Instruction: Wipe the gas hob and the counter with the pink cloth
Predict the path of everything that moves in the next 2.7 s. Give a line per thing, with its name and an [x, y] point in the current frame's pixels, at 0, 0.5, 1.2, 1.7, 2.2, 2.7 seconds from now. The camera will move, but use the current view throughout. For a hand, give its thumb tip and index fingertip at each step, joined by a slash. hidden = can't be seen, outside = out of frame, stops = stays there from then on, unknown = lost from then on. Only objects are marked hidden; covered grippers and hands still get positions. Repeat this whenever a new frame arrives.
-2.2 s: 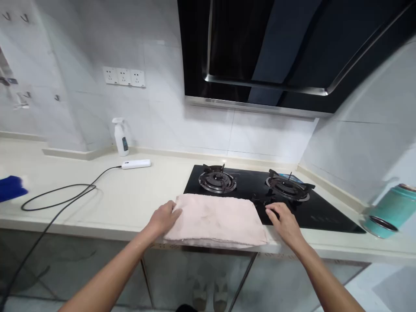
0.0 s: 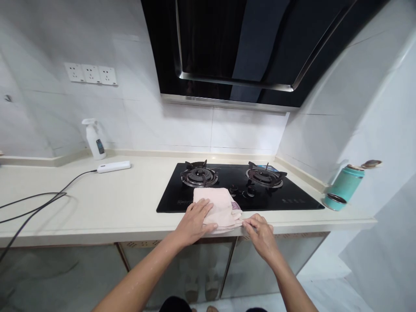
pink cloth: [217, 211] [217, 211] [215, 211] [215, 211] [211, 214] [202, 212]
left hand: [215, 227]/[214, 206] [215, 232]/[214, 212] [196, 230]/[198, 224] [192, 234]/[197, 236] [175, 214]/[176, 216] [152, 208]/[150, 210]
right hand: [244, 222]/[241, 229] [254, 224]/[252, 226] [236, 219]/[232, 223] [242, 222]/[236, 224] [205, 204]/[209, 193] [186, 209]/[188, 198]

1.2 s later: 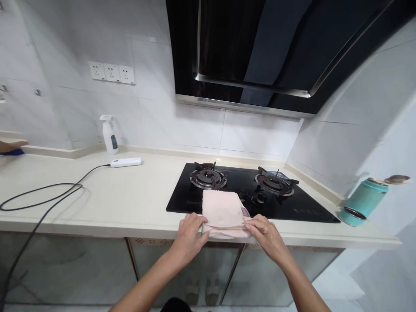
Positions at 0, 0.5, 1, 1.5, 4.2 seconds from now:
pink cloth: [224, 215] [225, 214] [220, 217] [210, 214] [245, 182]
left hand: [205, 232]/[207, 226] [200, 236]/[205, 239] [185, 214]/[186, 217] [161, 205]/[159, 207] [164, 208]/[160, 210]
right hand: [246, 225]/[241, 228] [252, 228]/[246, 230] [214, 207]/[218, 196] [195, 210]/[197, 199] [235, 180]/[231, 178]

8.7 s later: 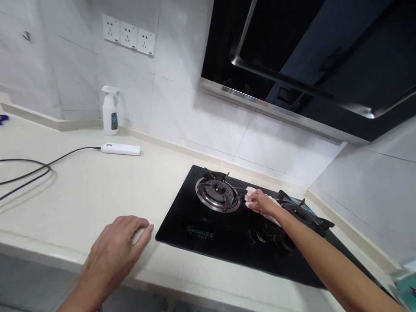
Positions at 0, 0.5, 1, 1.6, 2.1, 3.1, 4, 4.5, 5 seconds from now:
pink cloth: [261, 204] [265, 206] [268, 209] [239, 212] [234, 238] [318, 274] [286, 215] [275, 200] [273, 216]
left hand: [151, 228]/[148, 230] [150, 226]/[146, 229] [149, 226]/[147, 229] [147, 227]/[147, 230] [148, 224]/[147, 230] [150, 224]/[148, 228] [146, 222]/[143, 226] stops

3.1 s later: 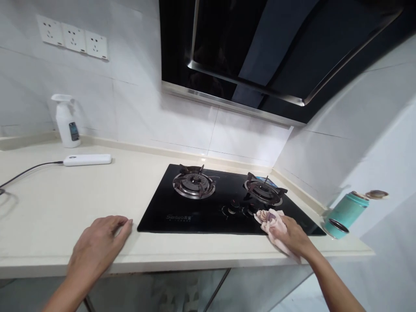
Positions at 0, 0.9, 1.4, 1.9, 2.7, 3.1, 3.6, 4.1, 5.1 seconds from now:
pink cloth: [276, 230] [252, 192] [242, 182] [242, 195] [237, 197] [246, 197] [255, 211] [268, 231] [248, 207]
right hand: [272, 226]/[274, 218] [249, 188]/[246, 188] [240, 176]/[240, 177] [240, 199]/[237, 196] [240, 206]/[239, 205] [242, 192]/[241, 194] unknown

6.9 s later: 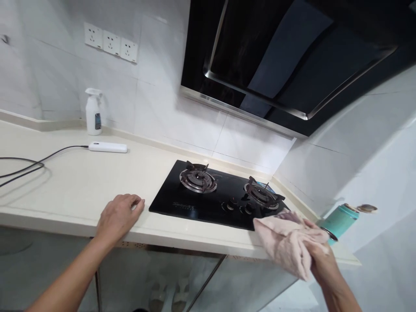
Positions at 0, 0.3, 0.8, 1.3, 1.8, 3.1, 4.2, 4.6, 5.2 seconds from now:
pink cloth: [290, 243] [291, 231] [243, 228] [279, 212] [256, 203] hidden hidden [202, 201] [219, 187]
left hand: [141, 201]/[141, 206] [141, 201]/[141, 206] [142, 201]/[141, 206] [142, 201]/[140, 206] [138, 201]/[133, 203] [154, 208]/[154, 209] unknown
right hand: [297, 238]/[297, 221] [295, 225]/[294, 218] [240, 224]/[242, 216] [280, 208]/[281, 201] [249, 199]/[249, 197] unknown

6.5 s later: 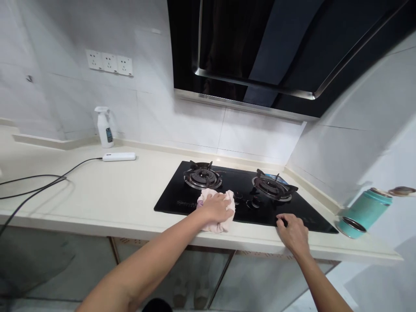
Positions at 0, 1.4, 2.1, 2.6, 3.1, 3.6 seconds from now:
pink cloth: [216, 211] [192, 215] [229, 181] [226, 185] [223, 190] hidden
left hand: [233, 212]/[231, 204] [205, 212]/[209, 207] [244, 184]/[242, 179] unknown

